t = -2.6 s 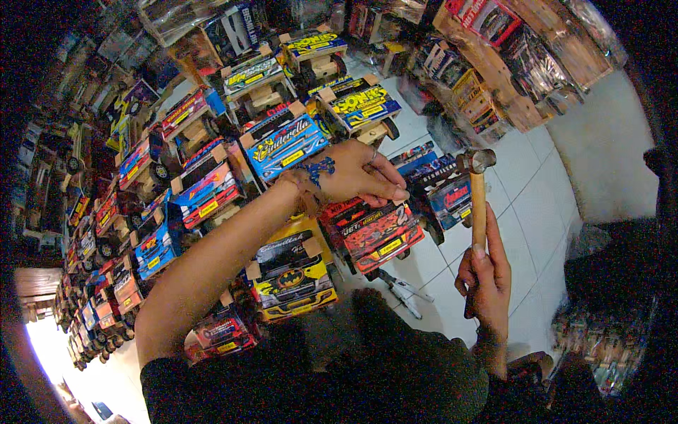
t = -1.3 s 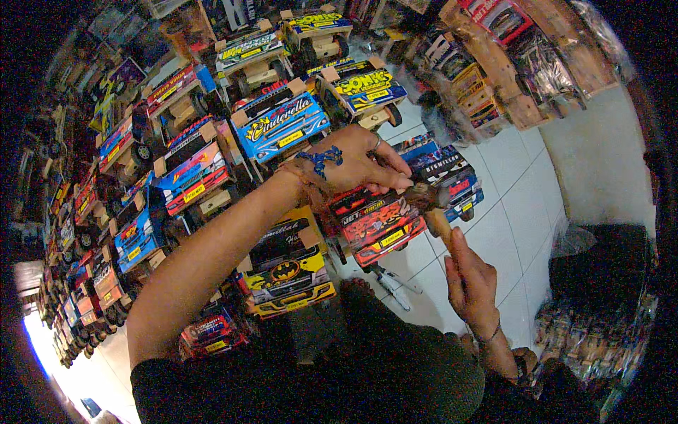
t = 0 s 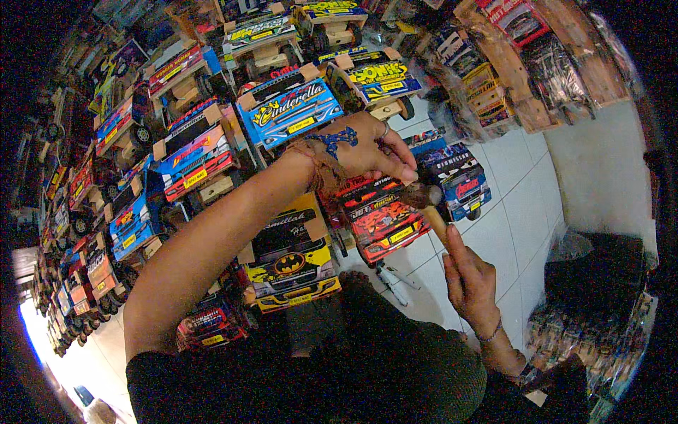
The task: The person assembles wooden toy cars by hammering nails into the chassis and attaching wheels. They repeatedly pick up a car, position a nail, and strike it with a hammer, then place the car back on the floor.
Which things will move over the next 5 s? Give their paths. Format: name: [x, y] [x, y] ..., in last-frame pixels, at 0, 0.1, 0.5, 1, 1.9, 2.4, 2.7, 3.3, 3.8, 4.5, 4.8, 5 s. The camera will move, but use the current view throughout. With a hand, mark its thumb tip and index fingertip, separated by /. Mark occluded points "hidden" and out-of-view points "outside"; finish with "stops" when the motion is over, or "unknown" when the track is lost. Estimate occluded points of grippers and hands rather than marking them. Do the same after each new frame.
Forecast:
wooden-handled hammer: [435, 219] [435, 218] [435, 215] [426, 220] [468, 194] [462, 198] [446, 200] [454, 216] [480, 216] [481, 238] [502, 261] [517, 304]
small wooden block: hidden hidden hidden hidden hidden hidden hidden hidden hidden [160, 411] [124, 372] [164, 339]
left hand: [415, 179]/[404, 171] [415, 179]/[404, 172] [413, 178]/[404, 170] [410, 174]/[409, 166] [418, 182]/[410, 167] [420, 178]/[412, 164] [376, 173]/[361, 151] outside [202, 416]/[199, 415] [169, 420]/[162, 417] [132, 389]/[118, 383] [154, 354]/[138, 347]
right hand: [449, 260]/[451, 226] [453, 260]/[454, 225] [456, 262]/[455, 222] [460, 260]/[454, 219] [423, 240]/[450, 209] [421, 226]/[433, 213] [433, 218]/[445, 200] [452, 205]/[461, 187] [469, 206]/[482, 186] [473, 211]/[480, 193] [473, 237]/[479, 216] [465, 253]/[475, 229]

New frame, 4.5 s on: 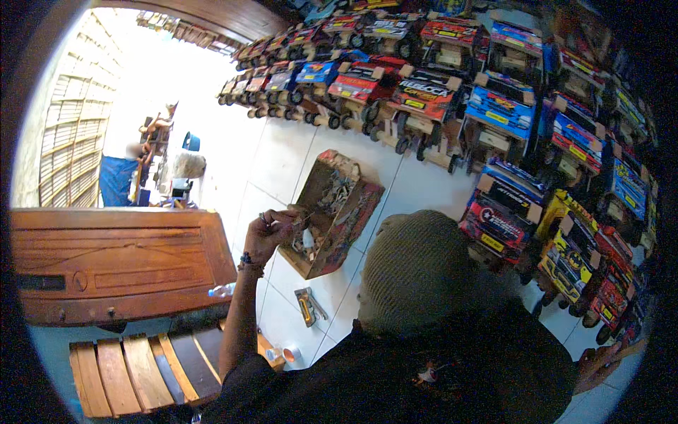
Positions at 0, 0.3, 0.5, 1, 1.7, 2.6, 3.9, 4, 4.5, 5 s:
wooden-handled hammer: [627, 351] hidden [626, 363] [591, 379] [572, 350] stops
metal pliers: [547, 330] [547, 330] [547, 330] [547, 330] [547, 330] [570, 379] [611, 344] [616, 346] [627, 345] [631, 350]
small wooden block: [296, 217] [390, 168] [538, 208] [588, 234] [609, 303] [623, 306] [628, 293] [627, 293] [623, 293] [632, 301]
left hand: [292, 230]/[290, 222] [373, 185]/[372, 166] [510, 203]/[522, 187] [581, 241]/[599, 229] [602, 313]/[619, 305] [613, 300]/[626, 308] [616, 278]/[630, 285] [614, 281]/[630, 288] [620, 289]/[636, 297] [626, 299]/[642, 306]
right hand: [618, 346]/[625, 343] [612, 355]/[619, 351] [607, 357]/[618, 351] [576, 383]/[576, 377] [502, 336]/[525, 339] [542, 384]/[548, 375] [573, 363]/[573, 350] [572, 365]/[572, 354] [578, 355]/[565, 355] [580, 348]/[570, 344]

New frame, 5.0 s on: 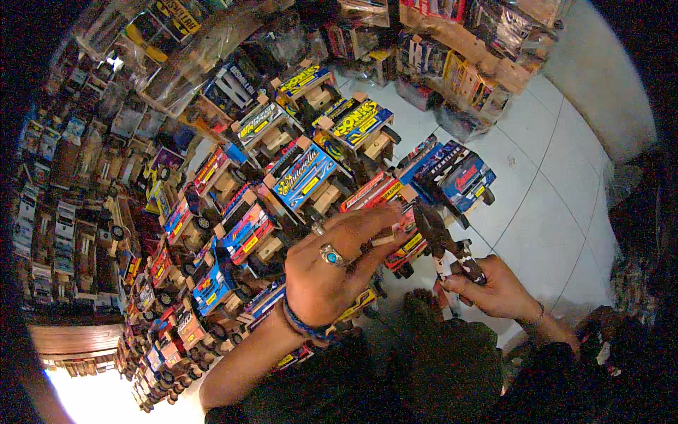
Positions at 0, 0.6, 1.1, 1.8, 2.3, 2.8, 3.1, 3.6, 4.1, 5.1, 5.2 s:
wooden-handled hammer: [466, 252] [466, 252] [466, 252] [477, 250] [483, 240] [540, 157] [510, 139] [510, 140] [495, 143] [491, 142] [497, 139]
metal pliers: [445, 246] [474, 275] [441, 292] stops
small wooden block: [385, 238] [456, 227] [451, 156] [466, 146] [467, 147] [467, 145] [465, 146] [465, 144] [464, 142] stops
left hand: [385, 241]/[394, 220] [443, 236]/[448, 223] [441, 160]/[438, 153] [460, 141]/[458, 143] [461, 143]/[457, 146] [461, 143]/[456, 145] [461, 145]/[456, 145] [461, 142]/[456, 144] stops
right hand: [444, 284]/[442, 287] [464, 289]/[464, 272] [450, 309]/[449, 289] [462, 284]/[474, 271] [476, 275]/[480, 268] [531, 214]/[534, 195] [517, 201]/[514, 164] [520, 203]/[516, 167] [517, 218]/[506, 181] [516, 212]/[502, 174] [519, 207]/[508, 169]

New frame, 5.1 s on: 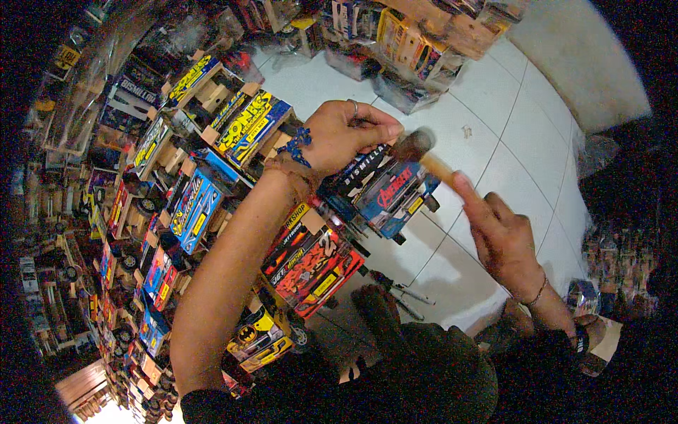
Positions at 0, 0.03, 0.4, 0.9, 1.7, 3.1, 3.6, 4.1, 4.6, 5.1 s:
wooden-handled hammer: [440, 170] [451, 161] [431, 168] [474, 129] hidden [507, 163] [491, 225] [439, 263] [424, 270] [403, 271]
small wooden block: [394, 140] [395, 142] [394, 139] [392, 138] hidden hidden [406, 156] stops
small wooden block: hidden hidden hidden hidden hidden outside [278, 299] [283, 288] [285, 279] [292, 275]
left hand: [401, 133]/[396, 131] [401, 133]/[396, 131] [397, 132]/[392, 131] [397, 122]/[391, 119] outside outside [276, 307]/[277, 285] [280, 293]/[283, 277] [281, 286]/[284, 270] [285, 278]/[289, 263]
right hand: [476, 222]/[459, 179] [481, 217]/[467, 173] [471, 221]/[455, 179] [485, 184]/[489, 134] [487, 215]/[513, 124] [477, 224]/[494, 170] [473, 273]/[495, 216] [435, 304]/[448, 252] [424, 307]/[430, 257] [413, 306]/[413, 258]

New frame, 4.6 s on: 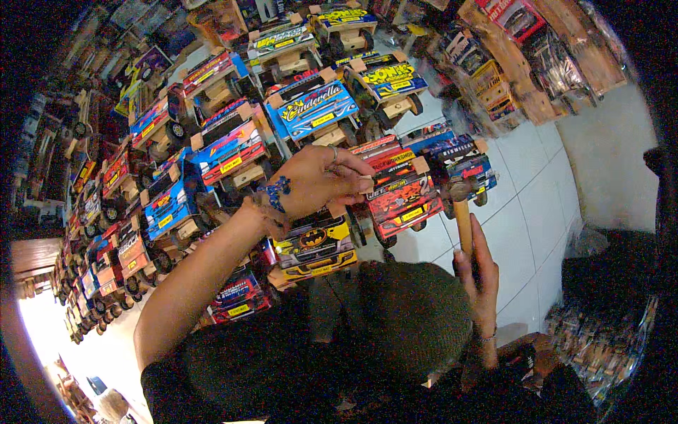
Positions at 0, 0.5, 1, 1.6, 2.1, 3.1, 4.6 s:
wooden-handled hammer: [464, 225] [454, 216] [448, 212] [442, 200] [437, 197] [424, 190] [443, 165]
left hand: [365, 186]/[366, 179] [368, 184]/[369, 177] [370, 178]/[372, 174] [372, 179]/[372, 174] [373, 175]/[372, 174] [373, 174]/[372, 170] [373, 170]/[372, 165]
right hand: [455, 254]/[470, 217] [450, 248]/[465, 208] [447, 243]/[460, 201] [451, 238]/[452, 196] [450, 234]/[450, 193] [459, 228]/[451, 185] [474, 221]/[452, 181]

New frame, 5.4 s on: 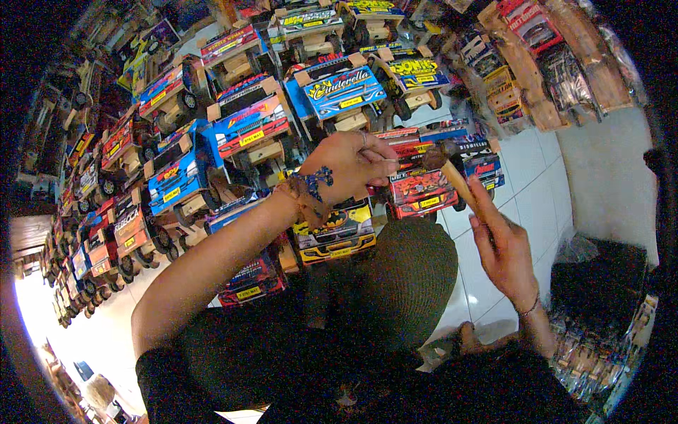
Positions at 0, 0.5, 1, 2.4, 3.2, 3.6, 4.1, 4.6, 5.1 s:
wooden-handled hammer: [459, 184] [533, 179] hidden [532, 156] [528, 222] [521, 214] [508, 208] [502, 202] [493, 191]
small wooden block: hidden hidden hidden [123, 307] [456, 148] [453, 159] stops
left hand: [397, 167]/[395, 157] [318, 133]/[310, 118] [198, 396]/[201, 394] [108, 307]/[116, 288] [461, 144]/[453, 137] [457, 156]/[446, 154] stops
right hand: [475, 223]/[476, 177] [511, 207]/[524, 180] [515, 161]/[492, 147] [522, 210]/[521, 182] [523, 237]/[524, 215] [514, 231]/[514, 211] [500, 229]/[509, 208] [494, 230]/[510, 201] [490, 226]/[508, 193]

